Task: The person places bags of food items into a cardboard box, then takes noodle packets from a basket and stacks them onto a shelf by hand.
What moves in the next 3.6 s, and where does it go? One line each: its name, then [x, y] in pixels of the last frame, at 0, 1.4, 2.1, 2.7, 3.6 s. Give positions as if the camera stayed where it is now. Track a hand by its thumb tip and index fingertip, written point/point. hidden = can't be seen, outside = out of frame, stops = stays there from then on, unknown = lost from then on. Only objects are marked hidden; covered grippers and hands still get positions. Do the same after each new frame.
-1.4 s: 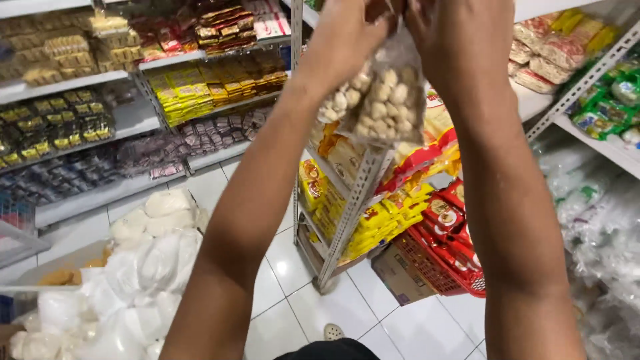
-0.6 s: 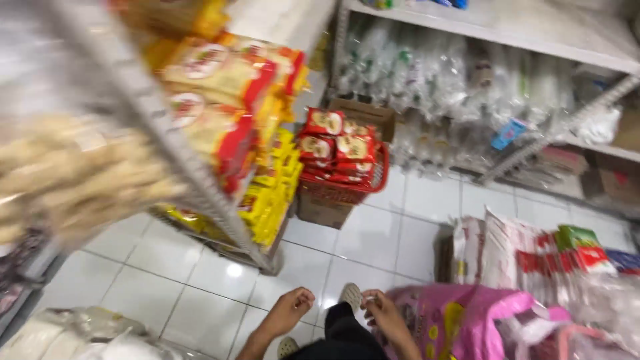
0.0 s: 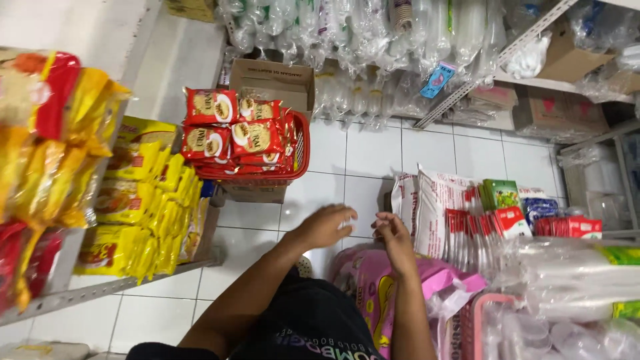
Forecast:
clear plastic bag of nuts: hidden [231, 78] [231, 78] [262, 87] [294, 247]
left hand: [351, 227]/[352, 218] [281, 100]/[284, 103] [274, 104]/[274, 109] [291, 102]/[283, 109] [302, 239]/[297, 241]
right hand: [380, 222]/[376, 216] [283, 99]/[283, 104] [261, 112]/[260, 114] [264, 91]/[261, 94] [298, 225]/[296, 231]

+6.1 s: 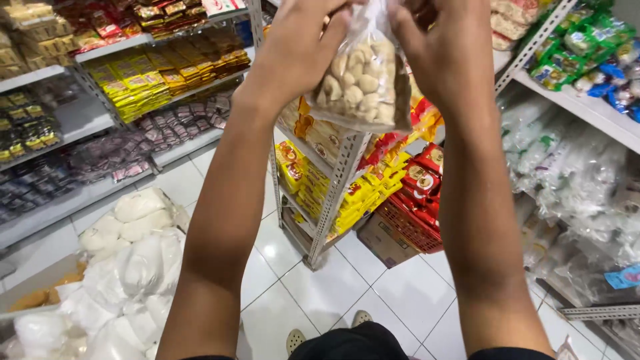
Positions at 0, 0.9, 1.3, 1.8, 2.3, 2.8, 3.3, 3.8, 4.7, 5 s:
clear plastic bag of nuts: [432, 179] [432, 179] [432, 179] [432, 179] [432, 179] [425, 186] [461, 184] [578, 244] outside outside
right hand: [396, 13]/[404, 8] [520, 297]/[510, 287] [575, 305]/[560, 298] [556, 232]/[543, 231] [472, 197]/[466, 200] [417, 196]/[413, 198] [457, 190]/[452, 192] [553, 239]/[548, 243] outside [599, 348]/[595, 356]

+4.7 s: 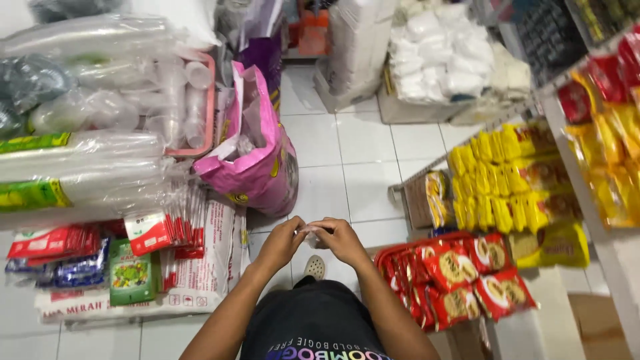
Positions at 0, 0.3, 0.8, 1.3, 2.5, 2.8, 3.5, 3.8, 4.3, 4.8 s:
clear plastic bag of nuts: [313, 233] [335, 208] [381, 176] [407, 67] outside outside outside outside outside outside
left hand: [310, 231]/[305, 229] [331, 211]/[328, 204] [380, 172]/[376, 174] [411, 62]/[408, 59] outside outside outside outside outside outside
right hand: [315, 229]/[308, 226] [339, 204]/[333, 202] [382, 177]/[376, 170] [411, 73]/[405, 69] outside outside outside outside outside outside

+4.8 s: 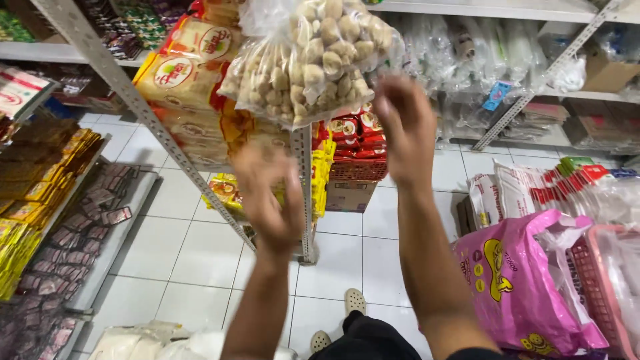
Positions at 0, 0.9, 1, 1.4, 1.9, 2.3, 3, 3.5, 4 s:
red Urai noodle packet: [362, 119] [362, 119] [362, 119] [362, 119] [362, 119] [362, 119] [380, 105] [399, 56] [365, 37]
left hand: [296, 169]/[294, 163] [431, 176]/[431, 173] [442, 172]/[442, 170] [422, 171]/[423, 172] [432, 107]/[430, 108] [389, 118]/[398, 133] [394, 106]/[398, 117] [418, 65]/[413, 66] [376, 36]/[357, 39]
right hand: [378, 108]/[379, 91] [445, 178]/[439, 176] [449, 176]/[444, 174] [448, 164]/[442, 164] [462, 99]/[457, 100] [441, 105]/[434, 111] [427, 86]/[421, 95] [410, 49]/[397, 57] [378, 34]/[366, 35]

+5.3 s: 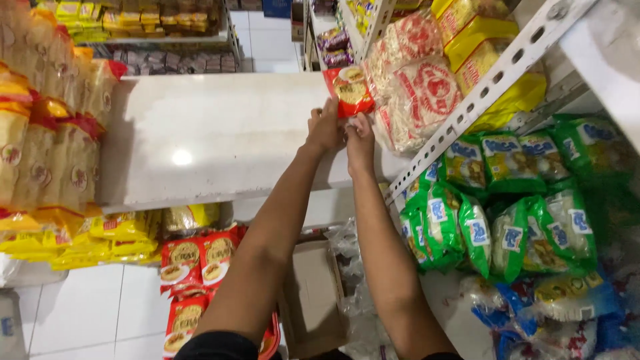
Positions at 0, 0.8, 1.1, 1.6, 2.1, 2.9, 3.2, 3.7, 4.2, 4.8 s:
red Urai noodle packet: [349, 90] hidden hidden hidden hidden [364, 94] stops
red Urai noodle packet: [236, 323] [236, 323] [236, 323] [237, 335] outside outside outside [313, 330] [342, 294] [355, 268]
left hand: [345, 130]/[337, 103] outside/[239, 350] outside/[224, 352] [239, 355]/[237, 352] outside outside outside/[275, 340] outside/[295, 306] [324, 336]/[317, 285] [337, 308]/[330, 260]
right hand: [349, 125]/[350, 114] [290, 339]/[285, 333] [268, 359]/[265, 353] outside outside outside outside/[313, 350] [321, 349]/[329, 320] [350, 314]/[352, 289] [365, 293]/[368, 266]

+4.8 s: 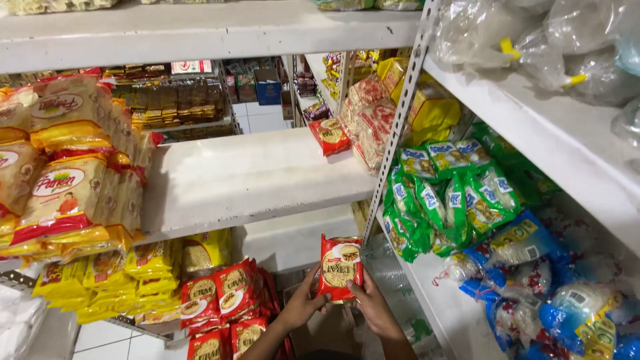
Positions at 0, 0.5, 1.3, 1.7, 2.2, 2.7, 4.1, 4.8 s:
red Urai noodle packet: [341, 267] [337, 239] [330, 175] [334, 167] [344, 165] stops
red Urai noodle packet: [249, 338] [249, 338] [249, 338] [249, 338] [249, 338] [249, 338] outside [292, 261]
left hand: [329, 298]/[320, 262] [327, 264]/[319, 233] [328, 200]/[317, 185] [334, 182]/[328, 177] [297, 288]/[301, 282] outside/[225, 353] outside [289, 293]/[270, 254]
right hand: [350, 282]/[351, 264] [345, 251]/[350, 236] [350, 201]/[355, 191] [344, 193]/[354, 181] [327, 288]/[323, 285] [293, 336]/[289, 335] outside [296, 286]/[305, 263]

